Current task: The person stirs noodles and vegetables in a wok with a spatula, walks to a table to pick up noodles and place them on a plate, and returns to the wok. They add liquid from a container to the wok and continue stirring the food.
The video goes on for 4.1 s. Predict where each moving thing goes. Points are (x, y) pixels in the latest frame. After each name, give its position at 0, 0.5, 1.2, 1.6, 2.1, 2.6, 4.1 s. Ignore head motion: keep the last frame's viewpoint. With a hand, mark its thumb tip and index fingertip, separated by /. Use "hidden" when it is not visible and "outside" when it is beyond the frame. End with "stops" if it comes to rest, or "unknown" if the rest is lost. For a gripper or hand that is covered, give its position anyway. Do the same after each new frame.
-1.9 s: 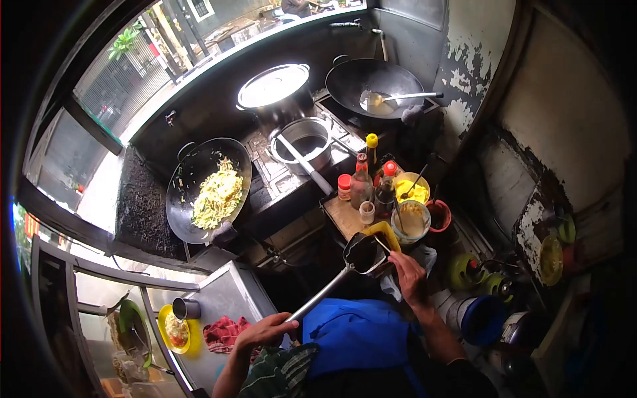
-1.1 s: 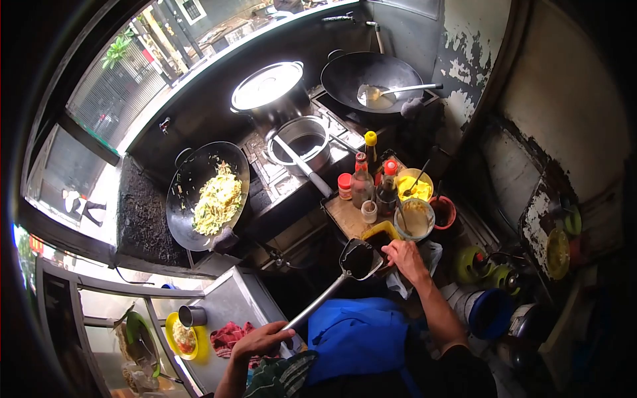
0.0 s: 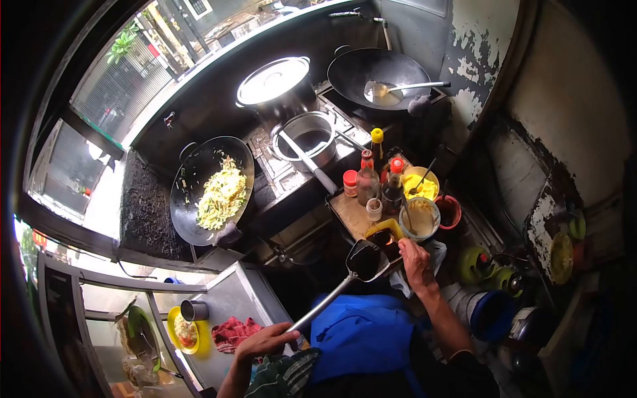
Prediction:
long metal spatula: (338, 289) (341, 283) (333, 285) (335, 286) (332, 285) (221, 232) (207, 205)
small sauce ladle: (392, 242) (385, 247) (376, 246) (389, 243) (384, 245) (381, 251) hidden
left hand: (298, 333)/(296, 337) (301, 327)/(301, 331) (296, 330)/(295, 333) (295, 332)/(294, 333) (293, 329)/(293, 332) (216, 281)/(229, 279) (244, 297)/(249, 293)
right hand: (401, 246)/(402, 242) (404, 265)/(400, 256) (381, 238)/(385, 239) (404, 251)/(403, 246) (403, 259)/(400, 252) (387, 250)/(392, 239) (215, 198)/(215, 198)

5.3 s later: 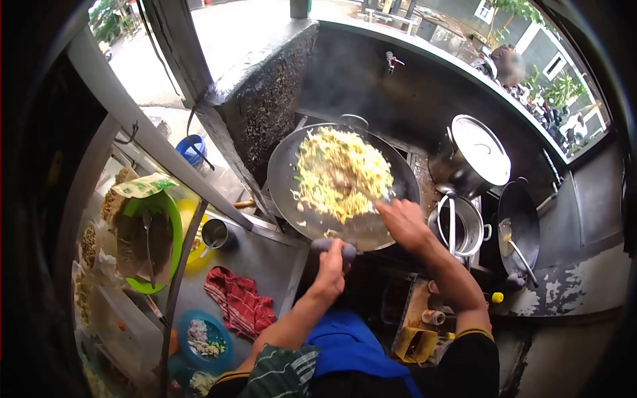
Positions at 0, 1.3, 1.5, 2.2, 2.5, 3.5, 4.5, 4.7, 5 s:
long metal spatula: (363, 195) (379, 194) (380, 200) (391, 216) (380, 184) (368, 170) (352, 162) (374, 179) (353, 188)
black two-handled wok: (343, 186) (352, 192) (353, 177) (342, 191) (338, 190) (344, 159) (338, 154) stops
grey pot-holder cloth: (333, 249) (327, 271) (326, 242) (335, 257) (333, 280) (309, 273) (322, 218) stops
stir-fried noodles and vegetables: (343, 174) (343, 169) (346, 181) (346, 179) (344, 151) (343, 162) (339, 154) (344, 148) (339, 151)
left hand: (342, 238)/(345, 241) (332, 266)/(332, 268) (337, 241)/(338, 241) (343, 257)/(344, 257) (340, 273)/(342, 272) (313, 272)/(311, 266) (327, 214)/(332, 236) stops
right hand: (388, 214)/(378, 206) (411, 213)/(400, 206) (410, 212)/(398, 199) (437, 222)/(425, 212) (410, 219)/(408, 200) (392, 177)/(392, 180) (369, 183)/(369, 172) (394, 199)/(390, 186) (372, 204)/(370, 188)

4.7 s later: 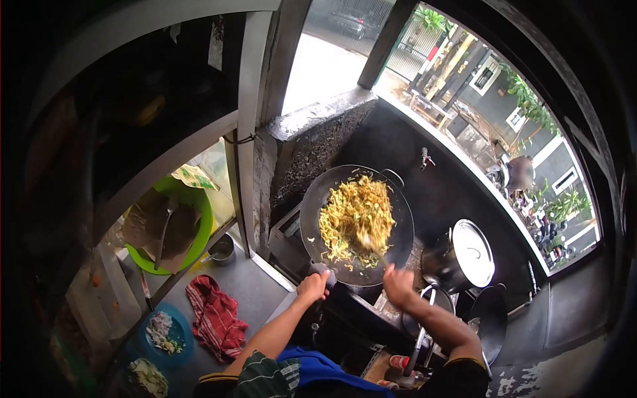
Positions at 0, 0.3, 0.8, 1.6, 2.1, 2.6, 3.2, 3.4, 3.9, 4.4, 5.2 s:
long metal spatula: (376, 255) (357, 257) (371, 240) (359, 251) (363, 268) (364, 275) (371, 264) (364, 240) (392, 263) (398, 256) (383, 267)
grey pot-holder cloth: (322, 274) (321, 273) (322, 273) (321, 272) (321, 292) (293, 313) (280, 314) (286, 315) stops
stir-fried noodles and vegetables: (356, 219) (352, 219) (352, 227) (352, 219) (354, 224) (354, 230) (359, 227) (362, 226) (374, 229) (362, 224) (351, 227)
left hand: (328, 270)/(325, 291) (328, 270)/(324, 292) (328, 272)/(322, 291) (327, 271)/(321, 289) (326, 287)/(327, 301) (293, 312)/(299, 322) (280, 314)/(287, 322) (286, 312)/(292, 322) (294, 312)/(298, 320) (289, 318)/(291, 324) (293, 316)/(294, 317)
right hand: (387, 277)/(388, 265) (370, 275)/(372, 261) (375, 261)/(378, 249) (374, 271)/(374, 259) (369, 297)/(367, 302) (372, 309)/(374, 306) (407, 264)/(403, 256) (376, 256)/(380, 253) (418, 277)/(420, 271) (418, 253)/(412, 253) (406, 270)/(399, 268)

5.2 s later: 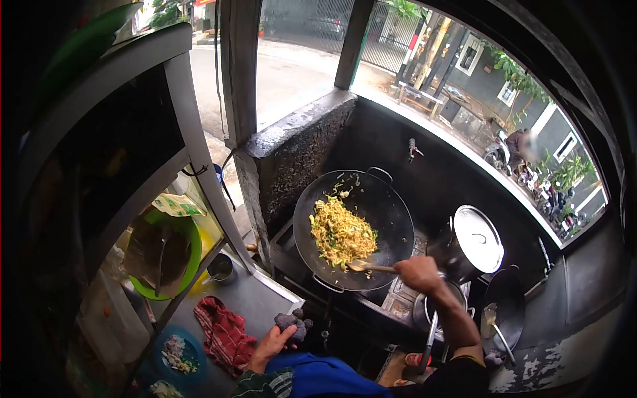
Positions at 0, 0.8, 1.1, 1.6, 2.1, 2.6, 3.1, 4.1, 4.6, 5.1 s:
long metal spatula: (380, 268) (360, 267) (372, 280) (369, 276) (372, 269) (380, 269) (391, 302) (384, 293) (389, 267) (393, 264)
black two-handled wok: (353, 230) (353, 230) (352, 255) (359, 250) (350, 256) (344, 261) (347, 258) (352, 251) (351, 252) (354, 232)
grey pot-holder cloth: (292, 325) (321, 283) (327, 315) (330, 306) (328, 321) (324, 335) (329, 322) (333, 308) (327, 312) (330, 286)
stir-fried noodles and vegetables: (342, 232) (348, 232) (345, 252) (349, 264) (343, 246) (350, 235) (351, 253) (352, 249) (352, 244) (351, 240)
left hand: (295, 327)/(298, 327) (330, 277)/(330, 285) (335, 309)/(338, 314) (337, 302)/(337, 308) (335, 318)/(336, 320) (331, 331)/(331, 332) (338, 318)/(339, 314) (338, 304)/(340, 303) (333, 310)/(334, 309) (338, 280)/(338, 295)
right hand: (404, 268)/(397, 266) (371, 285)/(371, 281) (404, 291)/(397, 280) (401, 285)/(396, 278) (394, 287)/(391, 279) (397, 296)/(398, 281) (411, 345)/(415, 327) (405, 340)/(410, 324) (387, 332)/(397, 315) (381, 323)/(380, 316)

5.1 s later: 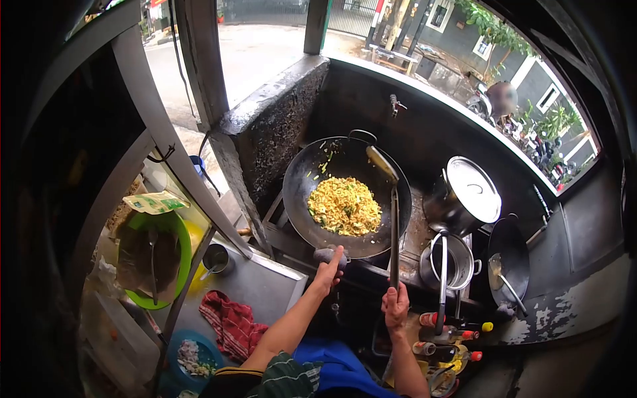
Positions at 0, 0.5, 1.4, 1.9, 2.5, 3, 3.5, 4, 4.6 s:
long metal spatula: (394, 224) (382, 260) (409, 307) (376, 340) (384, 372) (388, 374) (387, 375) (387, 390) outside
small sauce ladle: hidden hidden hidden (414, 388) (418, 383) (418, 380) (411, 384) (434, 391) outside
left hand: (339, 249)/(342, 265) (338, 307)/(334, 313) (354, 316)/(350, 316) (345, 388)/(346, 373) (345, 394)/(348, 381) outside/(351, 385) outside/(349, 388) outside outside
right hand: (392, 288)/(389, 280) (381, 304)/(377, 307) (383, 362)/(380, 357) (407, 397)/(412, 396) (419, 386)/(420, 387) (419, 384)/(421, 383) (416, 390)/(415, 386) outside outside

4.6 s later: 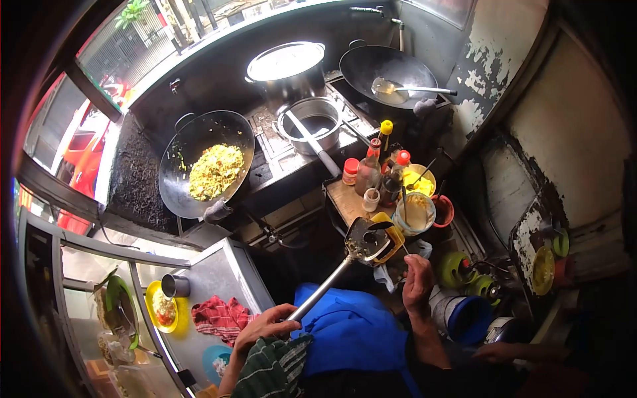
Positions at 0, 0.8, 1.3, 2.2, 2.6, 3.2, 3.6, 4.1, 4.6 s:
long metal spatula: (334, 276) (240, 228) (193, 140) (185, 123) (203, 170) (214, 163) (209, 178) (203, 169) (189, 179)
black two-handled wok: (206, 164) (206, 164) (206, 164) (206, 164) (206, 164) (206, 164) (206, 164) (206, 164) (209, 178)
small sauce ladle: (390, 244) (372, 240) hidden hidden hidden hidden hidden hidden hidden
stir-fried noodles and vegetables: (216, 171) (216, 171) (216, 171) (216, 171) (214, 173) (211, 162) (211, 166) (216, 167) (217, 187)
left hand: (301, 324)/(301, 318) (247, 282)/(250, 275) (234, 178)/(237, 166) (216, 307)/(204, 311) (210, 302)/(203, 304) (273, 237)/(266, 239) (264, 237)/(266, 247) (209, 212)/(220, 211) (217, 211)/(223, 212)
right hand: (409, 263)/(407, 257) (380, 243)/(384, 234) (240, 193)/(238, 170) (216, 142)/(218, 127) (214, 156)/(212, 157) (225, 164)/(220, 160) (224, 184)/(222, 181) (220, 171)/(214, 168) (202, 158)/(199, 161)

